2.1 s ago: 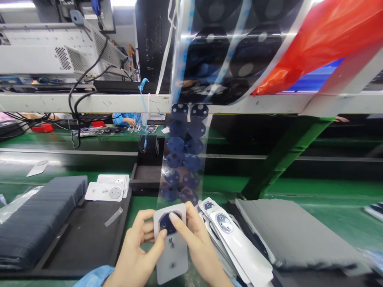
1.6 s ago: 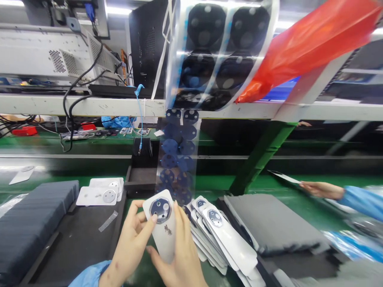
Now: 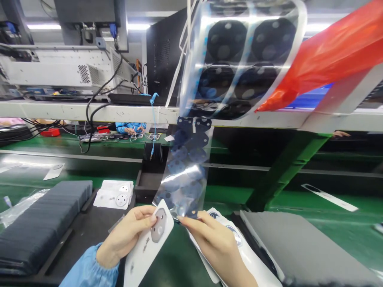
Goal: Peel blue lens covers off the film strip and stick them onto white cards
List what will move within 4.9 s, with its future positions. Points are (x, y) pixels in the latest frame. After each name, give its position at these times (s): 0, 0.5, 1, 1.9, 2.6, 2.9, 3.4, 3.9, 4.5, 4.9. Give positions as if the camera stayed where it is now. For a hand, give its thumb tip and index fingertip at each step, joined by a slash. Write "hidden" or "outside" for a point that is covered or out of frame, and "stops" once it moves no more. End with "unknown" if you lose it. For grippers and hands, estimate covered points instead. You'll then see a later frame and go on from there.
white phone-back card: (148, 243) (156, 217) (176, 239) (176, 237) (175, 237) (175, 238) (168, 219) (174, 238) (179, 244) (183, 249)
blue lens cover: (187, 215) (193, 240) (174, 223) (174, 223) (173, 223) (173, 223) (172, 222) (172, 224) (176, 226) (181, 235)
film strip of blue lens covers: (186, 171) (192, 164) stops
left hand: (161, 216)/(164, 218) (154, 197)/(154, 195) (163, 217)/(163, 220) (169, 224)/(166, 221) (169, 223)/(165, 221) (166, 225)/(163, 227) (166, 226)/(163, 222) (167, 223)/(158, 226) (177, 233)/(163, 226) (184, 246)/(170, 234)
right hand: (193, 222)/(175, 219) (202, 241)/(201, 245) (177, 220)/(188, 228) (177, 219)/(195, 226) (177, 220)/(196, 229) (177, 221)/(196, 230) (175, 230)/(184, 221) (169, 236)/(181, 206) (185, 214)/(175, 219) (170, 230)/(177, 233)

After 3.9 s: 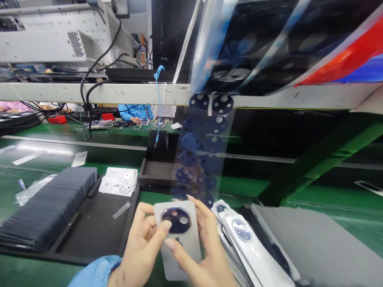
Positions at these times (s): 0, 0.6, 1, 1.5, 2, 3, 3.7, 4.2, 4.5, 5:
white phone-back card: (178, 240) (182, 248) (187, 253) (199, 256) (245, 242) (252, 244) stops
white phone-back card: (117, 186) (117, 186) (117, 186) (117, 186) (117, 187) (151, 223) (173, 254) (166, 242) (159, 236) (151, 242)
blue lens cover: (176, 220) (179, 224) (186, 233) (197, 227) (239, 225) stops
film strip of blue lens covers: (202, 151) (202, 151) (202, 151) (202, 151) (202, 151) (199, 153) (201, 153) (197, 152) (188, 153) (175, 154)
left hand: (170, 219)/(160, 220) (181, 231)/(165, 221) (189, 246)/(173, 230) (166, 218)/(164, 197) (121, 195)/(123, 177) (162, 191)/(167, 191) (180, 238)/(181, 205) (173, 226)/(180, 204) (170, 226)/(176, 207) (162, 229)/(167, 207)
right hand: (172, 233)/(186, 200) (191, 212)/(179, 214) (173, 228)/(181, 230) (198, 222)/(196, 208) (238, 214)/(243, 209) (181, 199)/(184, 176) (193, 198)/(189, 193) (183, 195)/(179, 184) (170, 204)/(168, 184) (168, 205)/(165, 201)

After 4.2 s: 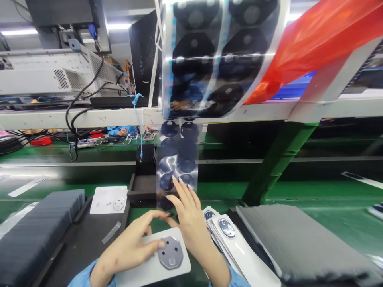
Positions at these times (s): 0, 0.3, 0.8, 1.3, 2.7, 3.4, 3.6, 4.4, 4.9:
white phone-back card: (154, 258) (148, 255) (139, 261) (124, 249) (167, 252) (162, 253) stops
blue lens cover: hidden hidden (163, 224) (167, 282) (168, 232) stops
film strip of blue lens covers: (178, 165) (173, 165) (159, 169) (180, 189) (178, 175) stops
left hand: (161, 241)/(167, 217) (160, 242)/(165, 221) (150, 246)/(155, 222) (136, 230)/(145, 208) (161, 232)/(162, 221) (160, 234)/(160, 223) (159, 233)/(160, 223) (159, 233)/(162, 224) (163, 236)/(162, 224)
right hand: (170, 207)/(164, 198) (161, 219)/(157, 198) (156, 220)/(153, 216) (159, 286)/(169, 281) (164, 227)/(176, 237) stops

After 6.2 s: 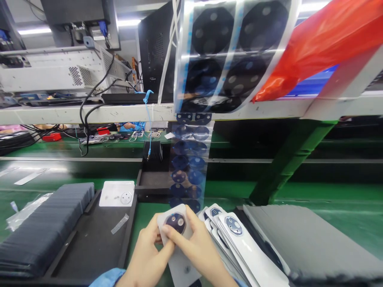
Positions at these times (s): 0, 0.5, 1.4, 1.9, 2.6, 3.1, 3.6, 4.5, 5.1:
white phone-back card: (180, 246) (189, 242) (225, 246) (248, 249) stops
white phone-back card: (116, 196) (116, 196) (117, 197) (117, 187) (135, 244) (142, 232) (124, 224) (173, 238) (173, 245)
blue lens cover: (175, 224) (183, 225) (219, 228) (237, 229) stops
blue lens cover: hidden hidden hidden hidden (179, 232) (176, 225) (193, 240) (176, 221) (177, 226)
film strip of blue lens covers: (189, 171) (189, 171) (189, 171) (189, 171) (182, 176) (176, 171) (184, 165) stops
left hand: (181, 236)/(180, 225) (178, 225)/(185, 212) (123, 199)/(120, 188) (115, 182)/(115, 183) (142, 225)/(148, 223) (148, 218)/(150, 214) (142, 207)/(145, 205) (167, 221)/(167, 215) (168, 229)/(176, 217)
right hand: (166, 221)/(172, 222) (184, 254)/(191, 221) unknown

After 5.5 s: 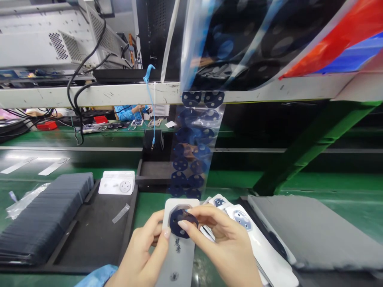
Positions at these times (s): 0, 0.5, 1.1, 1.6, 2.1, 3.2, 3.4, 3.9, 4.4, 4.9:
white phone-back card: (178, 245) (177, 246) (178, 246) (177, 236) (181, 232) (200, 228) (242, 234) (253, 240) (263, 243) (263, 243)
white phone-back card: (117, 185) (117, 185) (117, 185) (117, 185) (117, 185) (117, 185) (117, 185) (114, 186) (139, 225) (153, 247)
blue lens cover: (183, 223) (184, 225) (184, 224) (178, 217) (180, 224) (194, 206) (231, 210) (240, 218) (243, 220) (243, 220)
film strip of blue lens covers: (193, 155) (193, 155) (193, 155) (193, 155) (193, 155) (193, 155) (193, 155) (193, 155) (193, 155) (190, 166)
left hand: (173, 227)/(180, 210) (173, 229)/(183, 213) (173, 229)/(182, 211) (171, 226)/(174, 224) (181, 230)/(173, 230) (166, 214)/(172, 216) (131, 184)/(134, 179) (126, 187)/(121, 178) (150, 201)/(148, 207) (171, 220)/(168, 227)
right hand: (182, 219)/(185, 218) (184, 221)/(187, 220) (184, 220)/(186, 219) (183, 216)/(183, 213) (173, 221)/(183, 206) (196, 195)/(198, 204) (228, 197)/(231, 207) (239, 207)/(241, 194) (190, 230)/(185, 212) (182, 243)/(180, 224)

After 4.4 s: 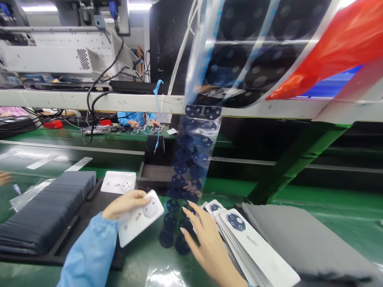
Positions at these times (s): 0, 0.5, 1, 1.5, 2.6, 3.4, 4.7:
white phone-back card: (140, 218) (153, 238) (148, 244) (138, 217) (163, 213) (164, 213) (177, 217)
blue lens cover: hidden hidden (179, 228) (189, 217) (170, 206) (171, 206) (173, 211)
film strip of blue lens covers: (190, 175) (190, 168) (190, 167) (194, 157) stops
left hand: (151, 199)/(148, 205) (170, 216)/(166, 223) (175, 209)/(169, 223) (151, 189)/(147, 199) (160, 206)/(168, 206) stops
right hand: (186, 227)/(183, 211) (178, 239)/(177, 222) (186, 245)/(172, 234) (188, 218)/(191, 218) (172, 205)/(174, 201) (171, 204)/(174, 204) (177, 203)/(174, 213)

